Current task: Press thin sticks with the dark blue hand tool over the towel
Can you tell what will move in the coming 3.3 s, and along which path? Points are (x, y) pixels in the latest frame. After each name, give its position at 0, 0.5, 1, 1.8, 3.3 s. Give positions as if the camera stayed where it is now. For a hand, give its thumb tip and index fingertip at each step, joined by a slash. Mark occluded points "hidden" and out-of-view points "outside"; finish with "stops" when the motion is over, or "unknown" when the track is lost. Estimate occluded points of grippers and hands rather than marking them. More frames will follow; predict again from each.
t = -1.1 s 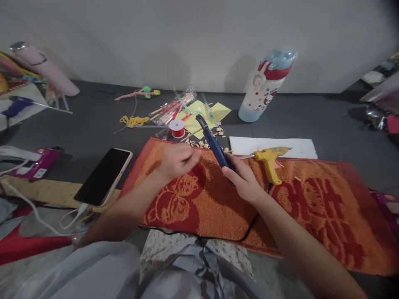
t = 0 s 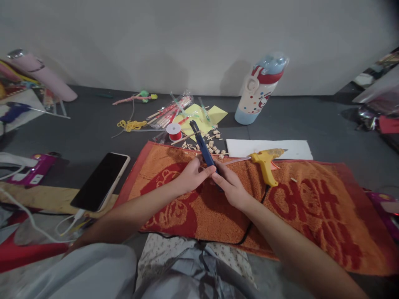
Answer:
dark blue hand cutter tool: (203, 147) (203, 147) (213, 148) (226, 147) (223, 155)
thin wooden stick: (181, 139) (172, 145) (172, 145) hidden hidden
left hand: (219, 167)/(213, 162) (221, 166)/(212, 162) (213, 161)/(208, 164) (193, 145)/(194, 140) (187, 143)/(185, 148)
right hand: (212, 173)/(204, 161) (210, 170)/(206, 165) (218, 164)/(214, 164) (229, 160)/(226, 166) (233, 164)/(221, 168)

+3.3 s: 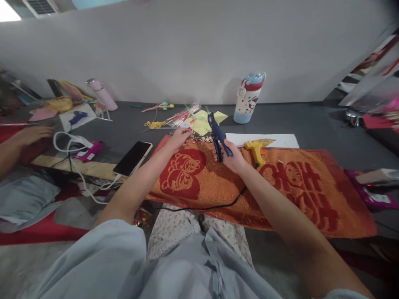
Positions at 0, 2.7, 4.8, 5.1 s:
thin wooden stick: hidden (199, 126) (190, 127) (188, 124)
left hand: (194, 132)/(192, 136) (198, 128)/(195, 130) (194, 125)/(197, 126) (191, 122)/(195, 122)
right hand: (224, 139)/(217, 146) (218, 146)/(216, 141) unknown

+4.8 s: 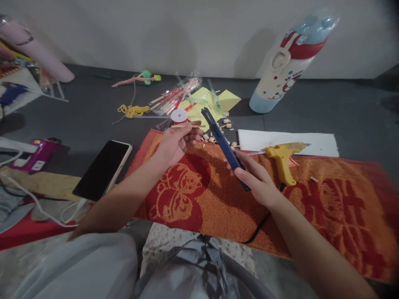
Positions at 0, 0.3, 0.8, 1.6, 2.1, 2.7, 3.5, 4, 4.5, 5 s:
dark blue hand cutter tool: hidden (222, 148) (220, 146) (219, 143) (218, 144) (219, 145) (220, 147) (218, 137) (213, 140) (211, 140)
thin wooden stick: (188, 126) (185, 121) (188, 128) (200, 127) (200, 131) (197, 134) (198, 132) (199, 118) (193, 124) (190, 127)
left hand: (194, 123)/(199, 124) (189, 117)/(196, 115) (197, 124)/(202, 128) (200, 131)/(195, 127) (203, 137)/(199, 137) (197, 136)/(200, 138) (196, 137)/(198, 139) (228, 159)/(227, 151) (231, 160)/(222, 151) (231, 157)/(221, 153)

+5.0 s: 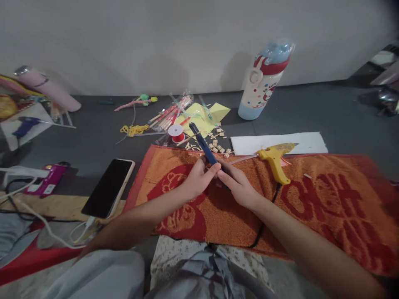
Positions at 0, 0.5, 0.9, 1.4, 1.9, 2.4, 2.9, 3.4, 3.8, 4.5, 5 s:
dark blue hand cutter tool: (206, 149) (207, 148) (216, 151) (215, 153) (213, 153) (209, 155) (209, 156) (208, 159) (208, 157) (209, 160) (209, 162)
thin wooden stick: (185, 140) (186, 139) (190, 138) (193, 137) (193, 137) (189, 143) (187, 145) (185, 147) stops
left hand: (223, 163)/(217, 160) (223, 162)/(219, 162) (207, 151)/(207, 160) (192, 144)/(192, 137) (191, 143)/(191, 141) (189, 144)/(189, 147) (191, 145)/(189, 148) (193, 152)/(194, 146) (195, 149)/(191, 151) (194, 151)/(190, 156) (195, 154)/(196, 140)
right hand: (217, 172)/(208, 163) (213, 173)/(209, 163) (220, 164)/(220, 173) (219, 168)/(220, 174) (218, 175)/(213, 162) (219, 182)/(216, 156) (221, 184)/(217, 158) (220, 188)/(215, 162) (220, 186)/(217, 158) (222, 190)/(216, 159) (224, 192)/(216, 162)

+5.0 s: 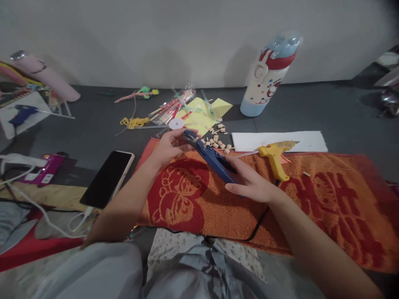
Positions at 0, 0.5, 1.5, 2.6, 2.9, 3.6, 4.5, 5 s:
dark blue hand cutter tool: (209, 156) (209, 157) (210, 154) (210, 152) (210, 152) (210, 152) (211, 147) (208, 143)
thin wooden stick: (185, 140) (184, 141) (185, 139) (187, 140) (187, 140) (186, 141) (190, 133) (190, 129)
left hand: (196, 147)/(197, 134) (195, 149)/(195, 137) (196, 144)/(193, 147) (190, 141)/(193, 144) (191, 142)/(190, 151) (191, 142)/(190, 150) (192, 138)/(189, 141) (223, 161)/(219, 151)
right hand: (223, 186)/(216, 156) (224, 188)/(215, 158) (222, 183)/(217, 154) (223, 175)/(216, 153) (224, 175)/(217, 152) (223, 175)/(216, 155) (222, 169)/(217, 151) (218, 169)/(211, 151)

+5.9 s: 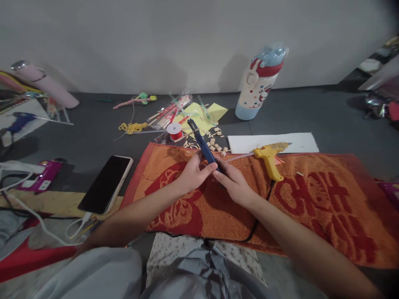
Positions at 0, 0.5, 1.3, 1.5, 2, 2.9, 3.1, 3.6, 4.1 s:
dark blue hand cutter tool: (204, 147) (215, 145) (208, 158) (208, 160) (207, 160) (210, 156) (209, 156) (209, 157) (209, 160)
thin wooden stick: (188, 135) (187, 139) (186, 143) (185, 144) (184, 145) (187, 142) (187, 143) (187, 143) (184, 145)
left hand: (219, 163)/(214, 155) (205, 152)/(206, 154) (192, 148)/(193, 140) (192, 149)/(192, 141) (192, 150)/(190, 141) (187, 144)/(189, 147) (186, 144)/(189, 148) (190, 144)/(188, 148) (192, 149)/(193, 138)
right hand: (212, 171)/(206, 158) (219, 163)/(216, 164) (217, 179)/(212, 162) (218, 181)/(212, 163) (217, 184)/(210, 167) (216, 178)/(213, 155) (216, 178)/(213, 156) (217, 180)/(213, 156) (218, 184)/(212, 161)

